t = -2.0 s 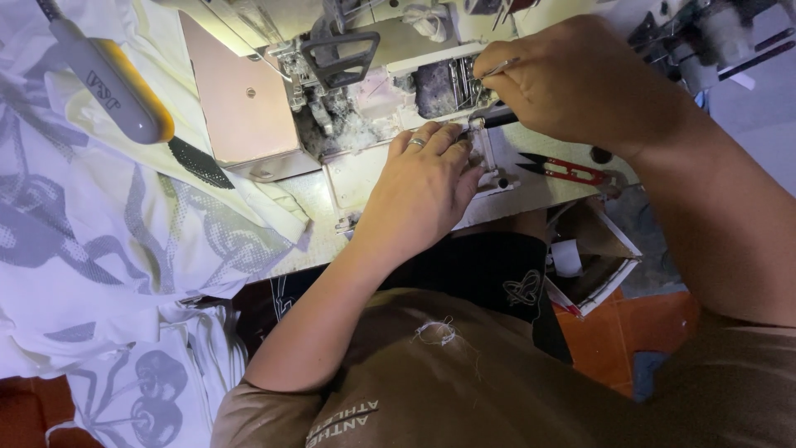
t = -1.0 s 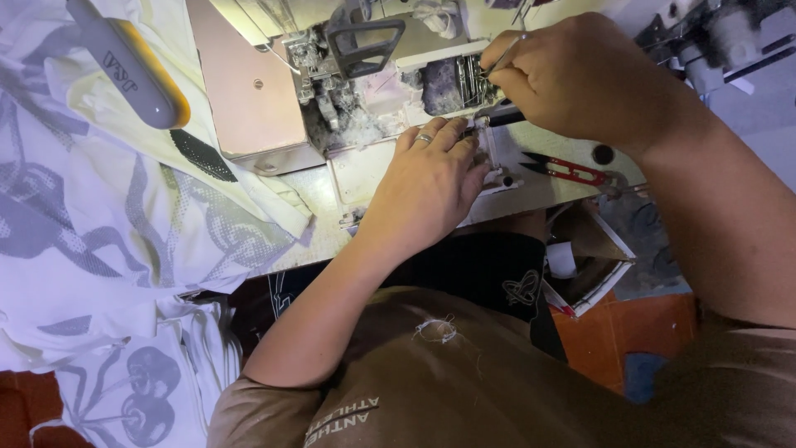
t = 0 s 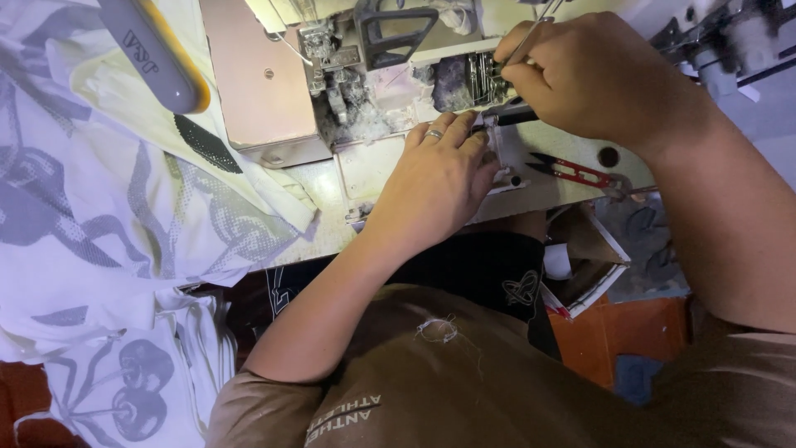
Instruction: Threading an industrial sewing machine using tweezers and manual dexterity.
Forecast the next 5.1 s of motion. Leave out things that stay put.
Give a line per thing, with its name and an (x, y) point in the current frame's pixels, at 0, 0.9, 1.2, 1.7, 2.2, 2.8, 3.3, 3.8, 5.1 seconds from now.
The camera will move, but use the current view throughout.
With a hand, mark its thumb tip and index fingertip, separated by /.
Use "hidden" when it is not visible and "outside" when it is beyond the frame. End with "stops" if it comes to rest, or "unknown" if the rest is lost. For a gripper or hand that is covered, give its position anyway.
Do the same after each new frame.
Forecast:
metal tweezers: (522, 45) (488, 51) (485, 55) (511, 53) (507, 49) (511, 50) stops
right hand: (510, 64)/(512, 61) (498, 64)/(507, 75) (514, 66)/(527, 96) (521, 65)/(562, 92) (505, 62)/(543, 84) (512, 57)/(545, 81) (516, 62)/(545, 81) (516, 63)/(534, 78) (513, 57)/(532, 75)

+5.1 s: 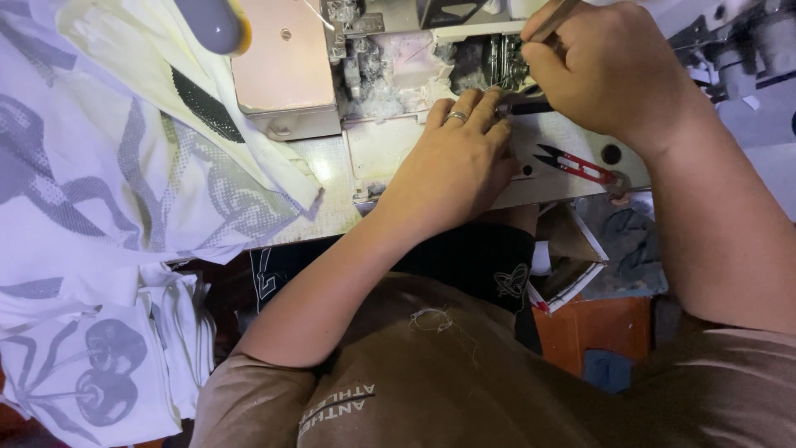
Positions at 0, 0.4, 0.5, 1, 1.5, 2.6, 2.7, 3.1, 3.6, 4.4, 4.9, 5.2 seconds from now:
metal tweezers: (546, 29) (555, 29) (560, 30) (543, 33) (559, 43) (548, 48) (535, 47) (521, 44) (528, 46) (547, 43) (550, 39) (552, 37)
right hand: (544, 40)/(562, 61) (550, 39)/(578, 72) (550, 43)/(562, 64) (539, 49)/(571, 77) (555, 49)/(553, 75) (537, 51)/(525, 52) (529, 51)/(526, 57) (536, 51)/(547, 79) (528, 54)/(539, 70) (540, 50)/(546, 77) (544, 48)/(530, 65) (545, 46)/(531, 59)

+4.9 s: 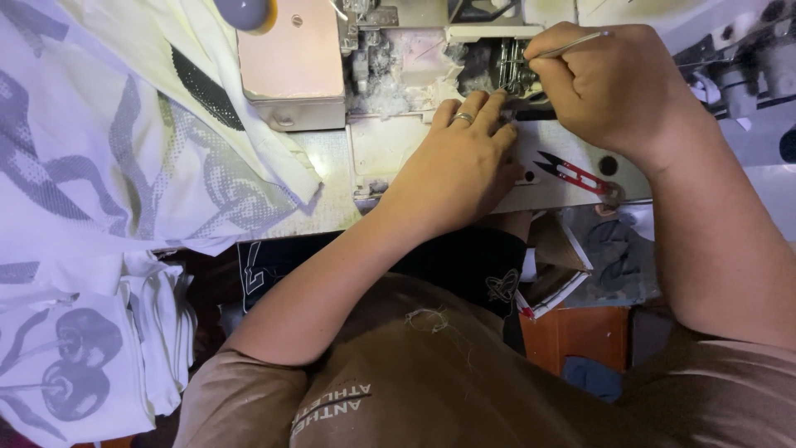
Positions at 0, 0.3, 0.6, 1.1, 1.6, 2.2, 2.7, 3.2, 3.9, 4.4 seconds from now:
metal tweezers: (562, 49) (564, 47) (553, 50) (546, 59) (527, 63) (564, 77) (634, 119) (588, 264) (464, 246) (415, 248)
thin white thread: hidden hidden hidden hidden hidden (499, 79) (500, 96) (467, 135) (424, 185) (373, 178)
left hand: (520, 167)/(512, 131) (516, 173)/(511, 131) (520, 169)/(511, 131) (515, 172)/(509, 131) (514, 163)/(503, 137) (480, 87)/(478, 84) (439, 108)/(440, 122) (245, 167)/(254, 179) (415, 170)/(416, 163) (372, 186)/(378, 186)
right hand: (555, 56)/(540, 73) (557, 54)/(542, 67) (544, 56)/(534, 70) (534, 67)/(528, 68) (525, 63)/(514, 70) (531, 78)/(510, 80) (621, 120)/(599, 135) (559, 231)/(543, 232) (468, 239)/(437, 203) (418, 230)/(378, 219)

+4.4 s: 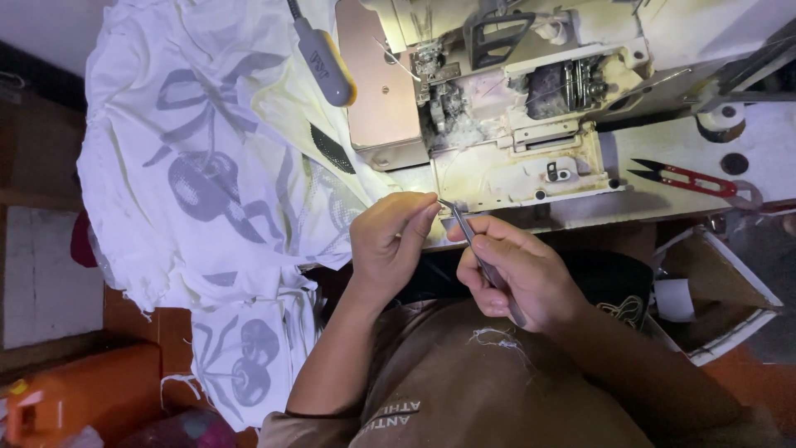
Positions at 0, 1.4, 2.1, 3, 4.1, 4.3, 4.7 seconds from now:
metal tweezers: (481, 258) (592, 142) (569, 109) (569, 103) (575, 139) (568, 92) (551, 87)
thin white thread: (439, 200) (573, 91) hidden hidden hidden hidden hidden
left hand: (435, 205)/(441, 206) (579, 182)/(563, 157) (511, 208)/(497, 174) (515, 211)/(500, 179) (505, 215)/(493, 185) stops
right hand: (482, 241)/(449, 235) (585, 118)/(568, 112) (576, 100)/(553, 97) (582, 104)/(558, 96) (571, 113)/(553, 110) (581, 100)/(571, 101) (563, 104)/(564, 112)

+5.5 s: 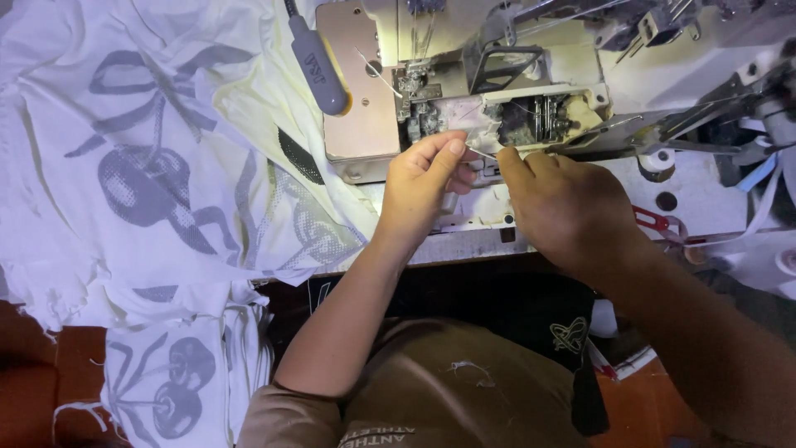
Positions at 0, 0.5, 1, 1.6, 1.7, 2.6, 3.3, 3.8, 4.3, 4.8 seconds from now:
metal tweezers: (493, 158) (499, 159) (495, 162) (484, 143) (473, 145) (487, 137) (497, 128) stops
thin white thread: (473, 147) (471, 147) (467, 149) (463, 131) hidden hidden (485, 111) stops
left hand: (455, 143)/(465, 137) (457, 143)/(469, 150) (453, 143)/(466, 151) (407, 191)/(419, 185) (402, 211)/(410, 212) (407, 220)/(411, 216) (410, 216)/(415, 219) (418, 217)/(418, 213) stops
right hand: (526, 184)/(523, 192) (536, 176)/(519, 147) (520, 176)/(512, 152) (528, 155)/(502, 132) (526, 159)/(499, 144) (523, 166)/(520, 169) (521, 145)/(525, 169) (514, 149)/(510, 152) (510, 150)/(507, 153) (516, 146)/(511, 151)

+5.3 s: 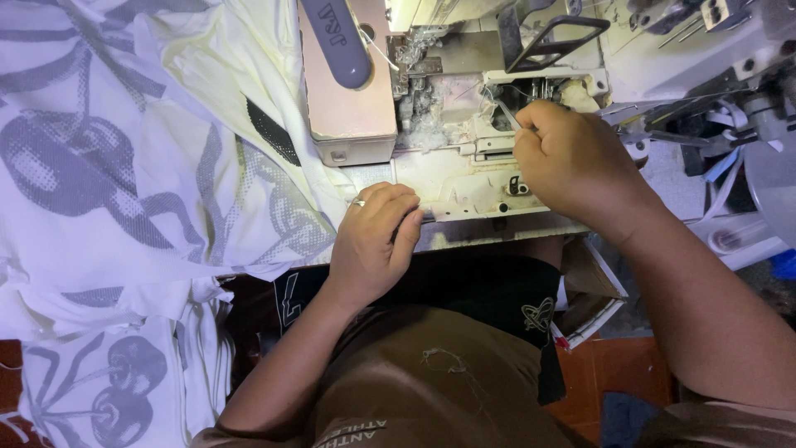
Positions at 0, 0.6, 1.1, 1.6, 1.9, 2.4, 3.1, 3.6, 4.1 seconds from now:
metal tweezers: (511, 119) (508, 106) (501, 110) (498, 109) (505, 108) (504, 104) (481, 102) (476, 158) (572, 57)
thin white thread: (500, 97) hidden hidden hidden hidden hidden hidden (460, 140) hidden
left hand: (420, 212)/(420, 207) (419, 212)/(419, 207) (408, 215)/(410, 211) (473, 182)/(457, 166) (496, 151)/(478, 137) (499, 146)/(483, 136) (489, 179)/(470, 161) (448, 155)/(452, 125) (377, 202)/(392, 213)
right hand: (525, 138)/(517, 139) (519, 121)/(518, 121) (523, 125)/(535, 150) (511, 123)/(519, 125) (517, 121)/(522, 122) (521, 119)/(522, 107) (517, 129)/(526, 145) (515, 188)/(505, 183) (577, 62)/(570, 42)

